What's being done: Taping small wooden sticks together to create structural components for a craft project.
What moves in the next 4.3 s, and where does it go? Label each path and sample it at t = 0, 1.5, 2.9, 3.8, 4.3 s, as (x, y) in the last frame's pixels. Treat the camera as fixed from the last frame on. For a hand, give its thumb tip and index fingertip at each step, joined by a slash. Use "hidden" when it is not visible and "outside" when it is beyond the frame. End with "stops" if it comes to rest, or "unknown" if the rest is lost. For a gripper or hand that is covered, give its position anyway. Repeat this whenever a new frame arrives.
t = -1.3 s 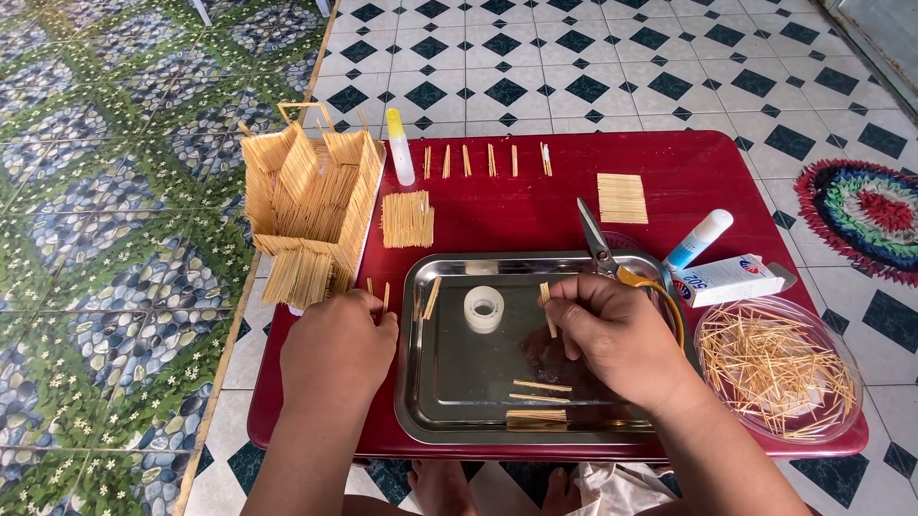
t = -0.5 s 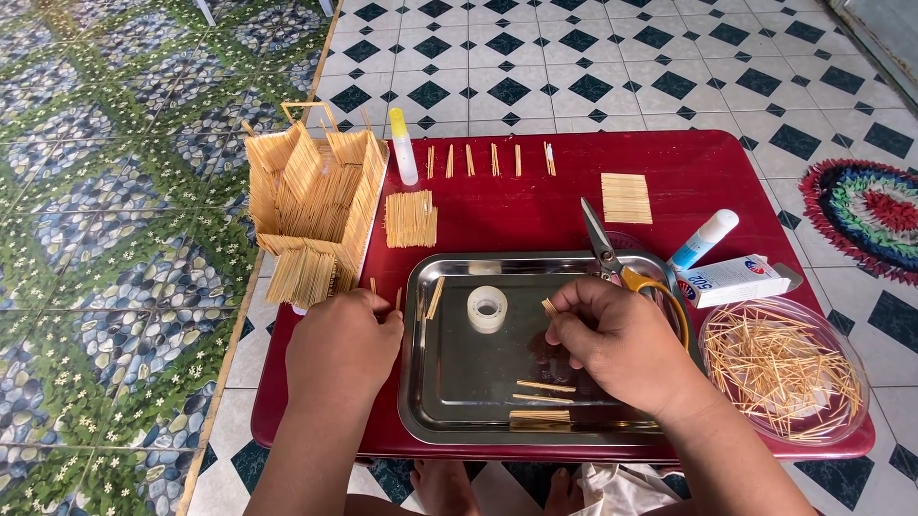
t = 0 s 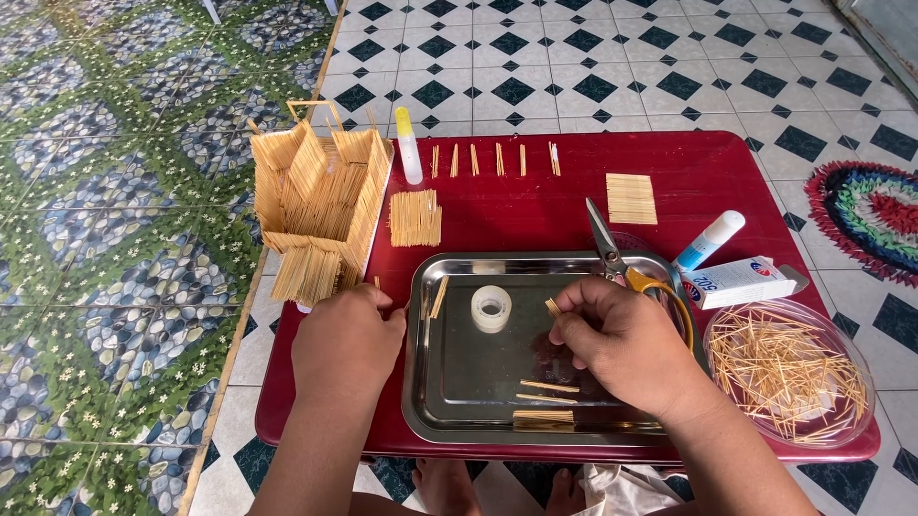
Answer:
small bundle of wooden sticks: (552, 308) (515, 314) (527, 304) (513, 318) (523, 334)
left hand: (401, 317)/(392, 315) (517, 323)/(520, 316) (424, 336)/(432, 343) (515, 327)/(508, 324) (525, 338)/(524, 336)
right hand: (569, 324)/(553, 324) (522, 338)/(524, 324) (538, 329)/(533, 340) (525, 336)/(519, 325) (523, 337)/(518, 324)

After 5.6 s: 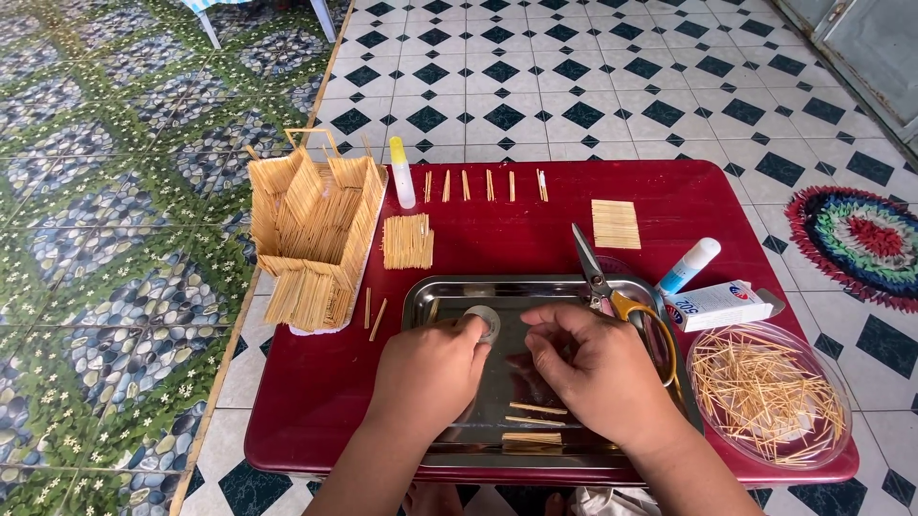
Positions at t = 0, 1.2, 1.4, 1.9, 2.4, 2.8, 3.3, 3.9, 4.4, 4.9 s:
clear tape roll: (482, 324) (509, 337) (495, 341) (496, 348) (496, 348) (508, 333) (512, 356) (508, 345) stops
left hand: (481, 347)/(472, 343) (489, 337)/(501, 324) (473, 326)/(497, 316) (478, 331)/(499, 316) (479, 331)/(500, 321) (502, 349)/(505, 322) (505, 349)/(514, 321) (498, 347)/(498, 328) stops
right hand: (535, 342)/(527, 322) (510, 365)/(513, 320) (497, 385)/(502, 316) (487, 400)/(509, 339) (490, 393)/(511, 347) (517, 349)/(520, 327) (516, 349)/(515, 328) (505, 378)/(522, 345) (504, 372)/(538, 367) (504, 369)/(544, 376)

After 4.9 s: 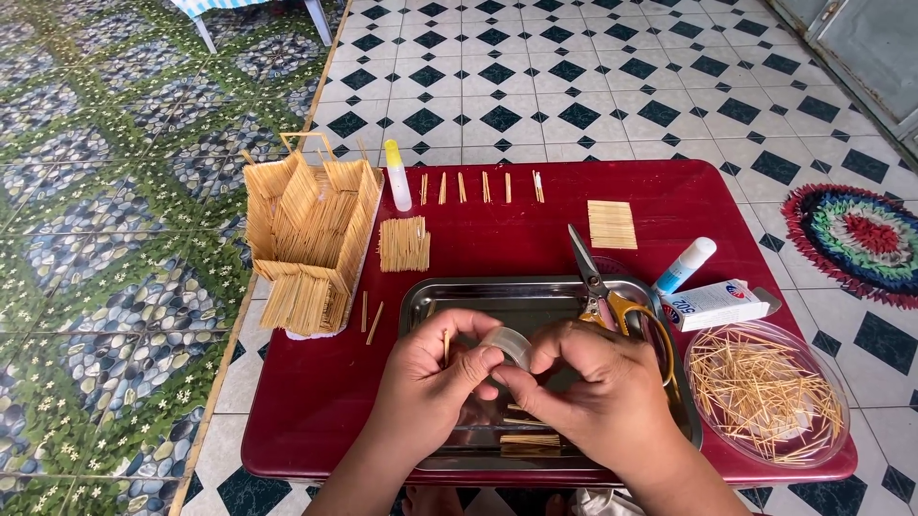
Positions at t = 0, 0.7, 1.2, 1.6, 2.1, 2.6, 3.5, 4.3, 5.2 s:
right hand: (502, 372)/(542, 379) (504, 372)/(538, 375) (504, 376)/(525, 361) (501, 376)/(532, 368) (505, 376)/(527, 363) (503, 377)/(524, 362) (501, 373)/(529, 369) (501, 371)/(538, 387) (510, 389)/(512, 342)

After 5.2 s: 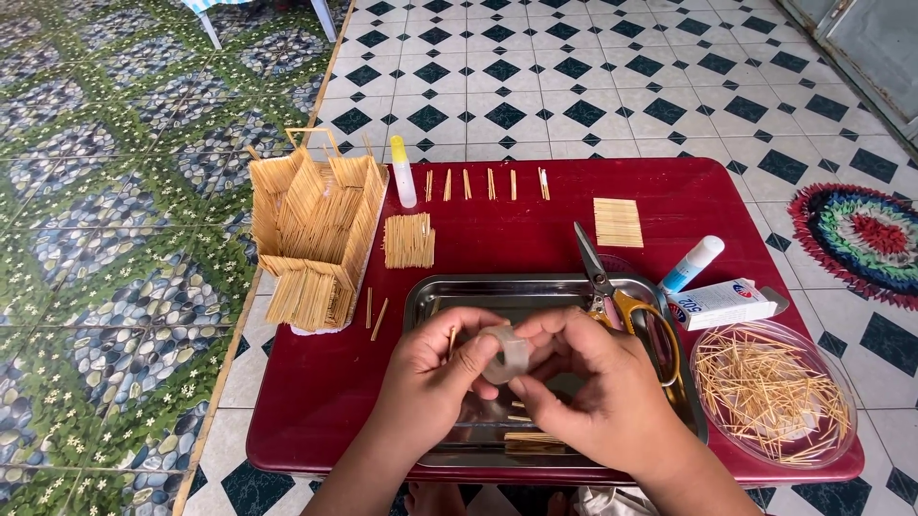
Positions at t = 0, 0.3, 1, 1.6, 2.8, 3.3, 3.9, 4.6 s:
clear tape roll: (503, 354) (492, 355) (497, 378) (497, 379) (494, 378) (494, 375) (494, 372) (491, 333)
left hand: (495, 339)/(506, 331) (486, 335)/(506, 331) (497, 362)/(509, 357) (498, 361)/(511, 359) (498, 359)/(508, 359) (496, 358)/(507, 355) (493, 354)/(504, 349) (477, 320)/(493, 305)
right hand: (515, 386)/(517, 339) (522, 366)/(520, 358) (533, 377)/(531, 383) (534, 384)/(532, 383) (533, 383)/(526, 378) (530, 380)/(521, 375) (533, 381)/(524, 378) (492, 370)/(508, 339)

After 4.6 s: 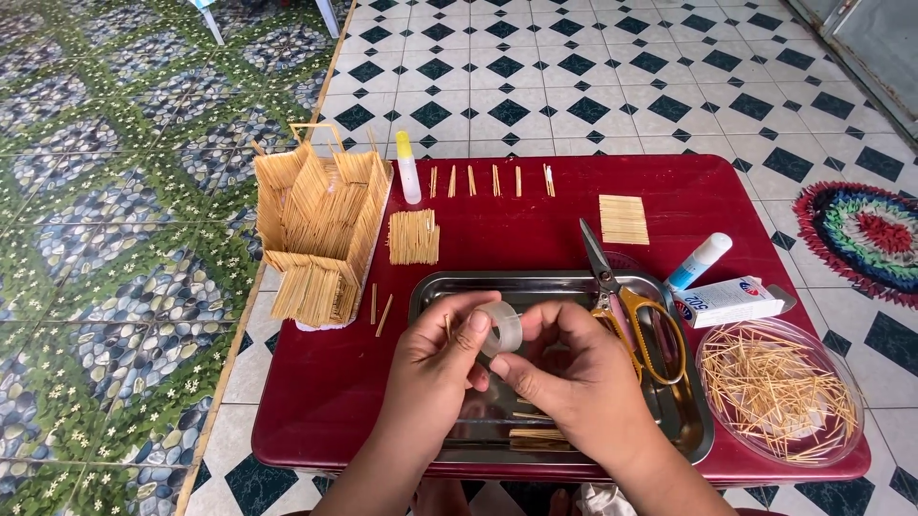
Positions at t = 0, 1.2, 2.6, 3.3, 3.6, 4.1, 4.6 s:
clear tape roll: (498, 328) (554, 315) (559, 311) (562, 320) stops
small bundle of wooden sticks: (449, 328) (487, 319) (489, 323) (501, 334) (512, 333) (505, 332) (512, 324)
left hand: (484, 316)/(499, 300) (484, 319)/(488, 308) (491, 323)/(494, 299) (505, 337)/(509, 326) (506, 340)/(506, 329) (509, 343)/(511, 322) (491, 324)/(498, 308)
right hand: (498, 365)/(515, 335) (544, 336)/(550, 322) (551, 326)/(547, 322) (532, 345)/(533, 355) (533, 345)/(540, 359) (533, 339)/(528, 351) (541, 333)/(541, 339)

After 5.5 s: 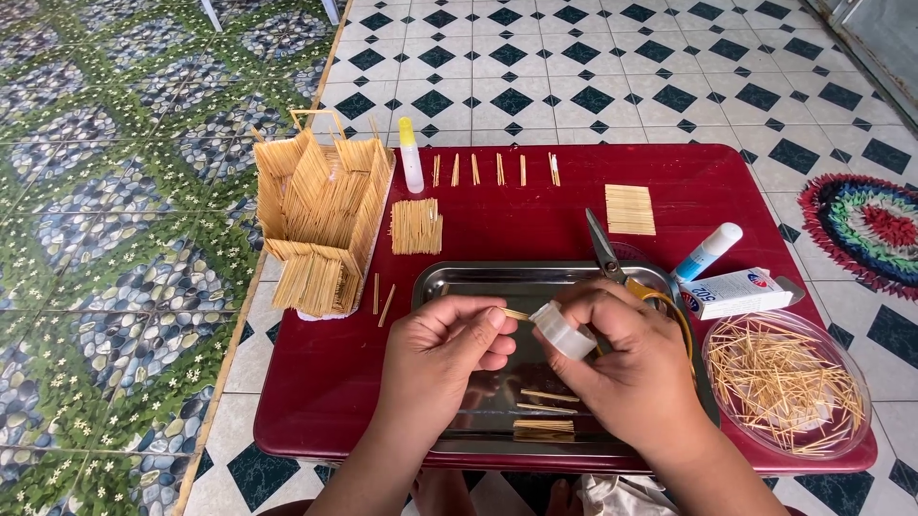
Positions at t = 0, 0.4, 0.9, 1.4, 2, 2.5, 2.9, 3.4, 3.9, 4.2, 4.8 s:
left hand: (498, 314)/(506, 305) (500, 315)/(506, 308) (495, 313)/(499, 305) (505, 321)/(509, 314) (499, 315)/(516, 309) (509, 324)/(523, 315) (510, 330)/(526, 315) (514, 329)/(526, 316) (523, 334)/(528, 316) stops

